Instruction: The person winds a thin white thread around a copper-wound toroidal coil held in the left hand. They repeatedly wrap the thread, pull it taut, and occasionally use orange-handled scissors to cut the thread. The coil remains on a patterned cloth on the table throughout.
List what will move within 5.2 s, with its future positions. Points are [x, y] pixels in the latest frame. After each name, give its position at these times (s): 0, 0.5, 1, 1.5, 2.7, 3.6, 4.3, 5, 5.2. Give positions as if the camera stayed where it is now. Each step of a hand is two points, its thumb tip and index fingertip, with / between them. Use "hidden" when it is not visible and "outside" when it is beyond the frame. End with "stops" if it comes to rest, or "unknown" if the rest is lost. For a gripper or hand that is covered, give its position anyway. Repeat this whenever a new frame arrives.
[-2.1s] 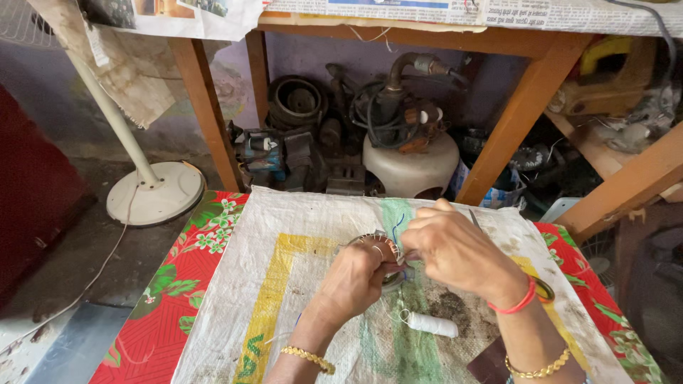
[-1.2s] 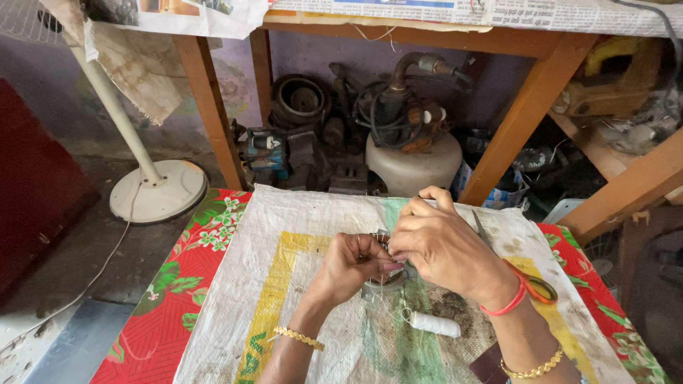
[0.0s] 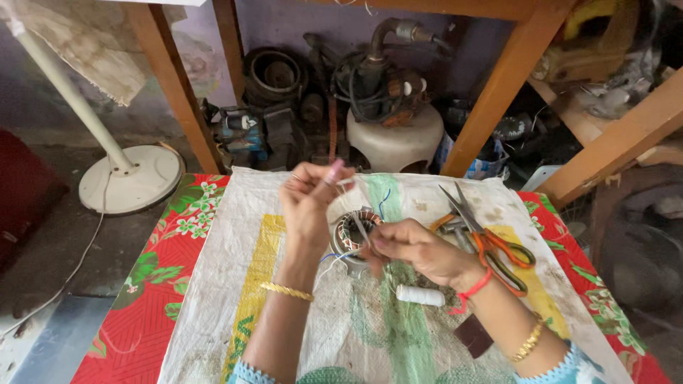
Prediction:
orange-handled scissors: [485, 239] [485, 239] [485, 239] [485, 239] [485, 239] [485, 239] [485, 239] [485, 239] [505, 239]
thin white thread: [359, 222] [370, 221] [379, 232] [392, 240] [380, 222] [403, 220] [422, 229] [415, 267] [403, 254]
left hand: [336, 166]/[335, 173] [200, 170]/[202, 178] [206, 187]/[205, 185] [354, 194]/[354, 191] [203, 196]/[191, 204] [331, 180]/[327, 177] [414, 209]/[418, 219] [364, 203]/[363, 209] [355, 200]/[354, 206]
right hand: [373, 245]/[362, 257] [439, 226]/[438, 243] [454, 217]/[457, 225] [430, 225]/[436, 232] [451, 216]/[454, 226] [438, 227]/[447, 237] [423, 239]/[427, 247] [483, 216]/[486, 215] [491, 250]/[498, 232]

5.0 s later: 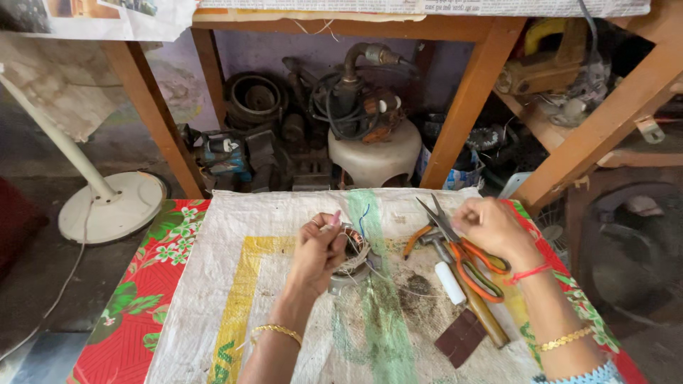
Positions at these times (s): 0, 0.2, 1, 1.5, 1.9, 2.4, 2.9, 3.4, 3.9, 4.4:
orange-handled scissors: [461, 252] [458, 251] [439, 247] [384, 290] [392, 277] [410, 263] [405, 272] [398, 278] [404, 274] [410, 272]
thin white thread: [390, 279] [377, 268] [317, 266] [310, 250] [310, 250] [348, 249] [345, 262] [342, 263] [352, 266] [357, 270]
left hand: [337, 220]/[336, 226] [327, 218]/[327, 223] [310, 207]/[313, 213] [280, 190]/[281, 200] [284, 184]/[287, 194] [334, 201]/[341, 213] [381, 232]/[382, 232] [375, 221]/[380, 229] [403, 236]/[396, 241] [414, 236]/[407, 241]
right hand: [453, 224]/[457, 223] [465, 256]/[471, 239] [470, 280]/[457, 242] [413, 303]/[379, 288] [421, 287]/[389, 273] [428, 296]/[403, 269] [423, 313]/[404, 274] [404, 325]/[401, 272] [403, 328]/[422, 269] [414, 329]/[420, 273]

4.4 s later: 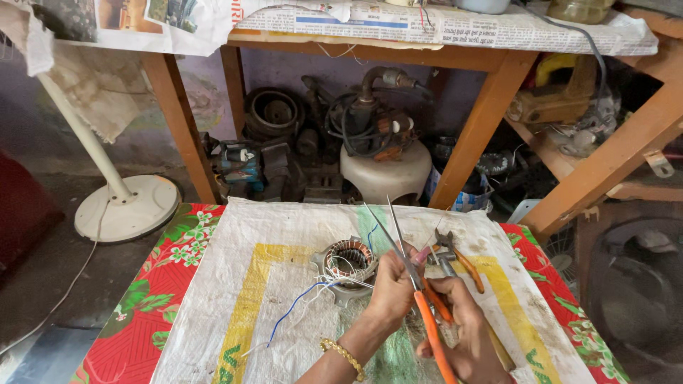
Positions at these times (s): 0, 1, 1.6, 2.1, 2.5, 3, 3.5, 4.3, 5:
orange-handled scissors: [419, 288] [471, 291] [479, 284] stops
thin white thread: [365, 284] [420, 253] [417, 241] [473, 248] [384, 265] [443, 193] [499, 213] [486, 225] [443, 259]
left hand: [423, 254]/[416, 259] [414, 250]/[405, 258] [342, 259]/[344, 264] [291, 211]/[295, 226] [372, 224]/[361, 244] [287, 200]/[274, 221] [277, 191]/[260, 220] [433, 313]/[434, 283] [483, 313]/[431, 256]
right hand: [419, 346]/[427, 291] [458, 258]/[445, 246] [513, 177]/[501, 183] unknown

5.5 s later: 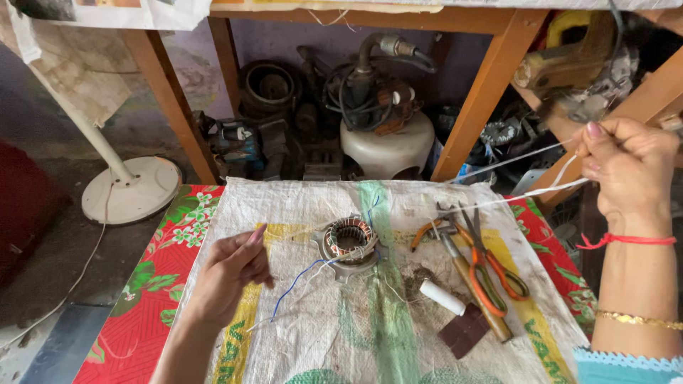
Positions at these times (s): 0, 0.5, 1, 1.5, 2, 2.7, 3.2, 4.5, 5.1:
thin white thread: [470, 208] [439, 269] [352, 289] [364, 283] [368, 282] [365, 284] [362, 286] [354, 286] [357, 282]
left hand: [259, 240]/[253, 269] [306, 354]/[306, 324] [272, 236]/[282, 217] [348, 264]/[348, 230] [348, 261]/[354, 240] [337, 263]/[350, 246] [354, 271]/[352, 242] [339, 276]/[328, 237] [353, 277]/[344, 284]
right hand: [586, 129]/[580, 142] [485, 197]/[480, 199] [366, 287]/[369, 288] [363, 289]/[367, 294] [365, 289]/[369, 290] [362, 289]/[368, 294] [364, 290]/[369, 295] [355, 291]/[358, 294] [357, 288]/[360, 284]

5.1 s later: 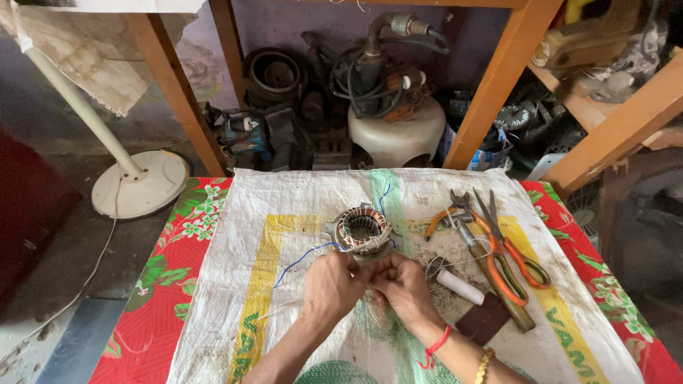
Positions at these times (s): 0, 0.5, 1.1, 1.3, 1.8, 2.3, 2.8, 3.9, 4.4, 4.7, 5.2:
thin white thread: [368, 272] [360, 273] [354, 248] [353, 245] [359, 222] [440, 186] [381, 248] [423, 209] [353, 236] [355, 237] [396, 185]
left hand: [364, 267]/[355, 274] [354, 264]/[356, 271] [354, 263]/[350, 273] [354, 264]/[351, 270] [362, 269]/[355, 275] [359, 271]/[357, 278] [364, 277]/[361, 281] [348, 242]/[356, 249] [315, 225]/[325, 226] [316, 230]/[320, 218] [344, 257]/[340, 257]
right hand: [368, 278]/[371, 274] [368, 278]/[367, 272] [365, 236]/[358, 234] [362, 236]/[355, 233] [375, 174]/[369, 176] [543, 44]/[544, 48] [401, 213]/[391, 206] [483, 165]/[481, 164] [384, 236]/[376, 234] [377, 230]/[377, 226] [443, 126]/[445, 129]

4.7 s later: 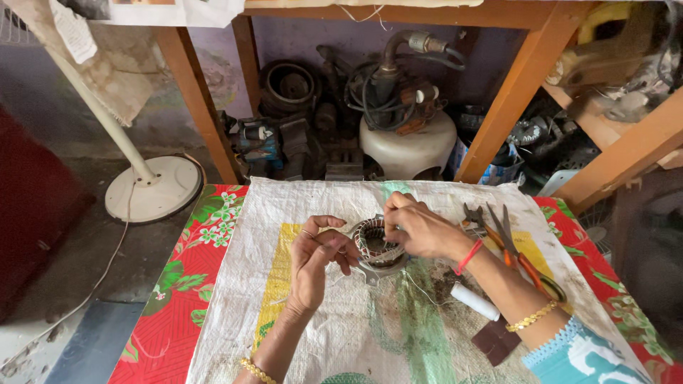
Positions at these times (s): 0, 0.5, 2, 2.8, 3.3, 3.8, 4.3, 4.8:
thin white thread: [374, 247] [417, 197] [377, 252] [383, 252] [373, 251] [376, 251] [387, 237] [384, 240]
left hand: [337, 239]/[341, 227] [363, 266]/[358, 266] [371, 278]/[369, 282] [385, 287]/[392, 273] [368, 274]/[352, 279] [353, 275]/[351, 279] [352, 306]/[348, 292] [362, 275]/[370, 286]
right hand: [394, 241]/[395, 237] [465, 140]/[467, 143] [371, 239]/[384, 236] [380, 237]/[392, 235] [372, 230]/[384, 231] [374, 224]/[385, 224] [395, 196]/[403, 203] [389, 202]/[397, 206]

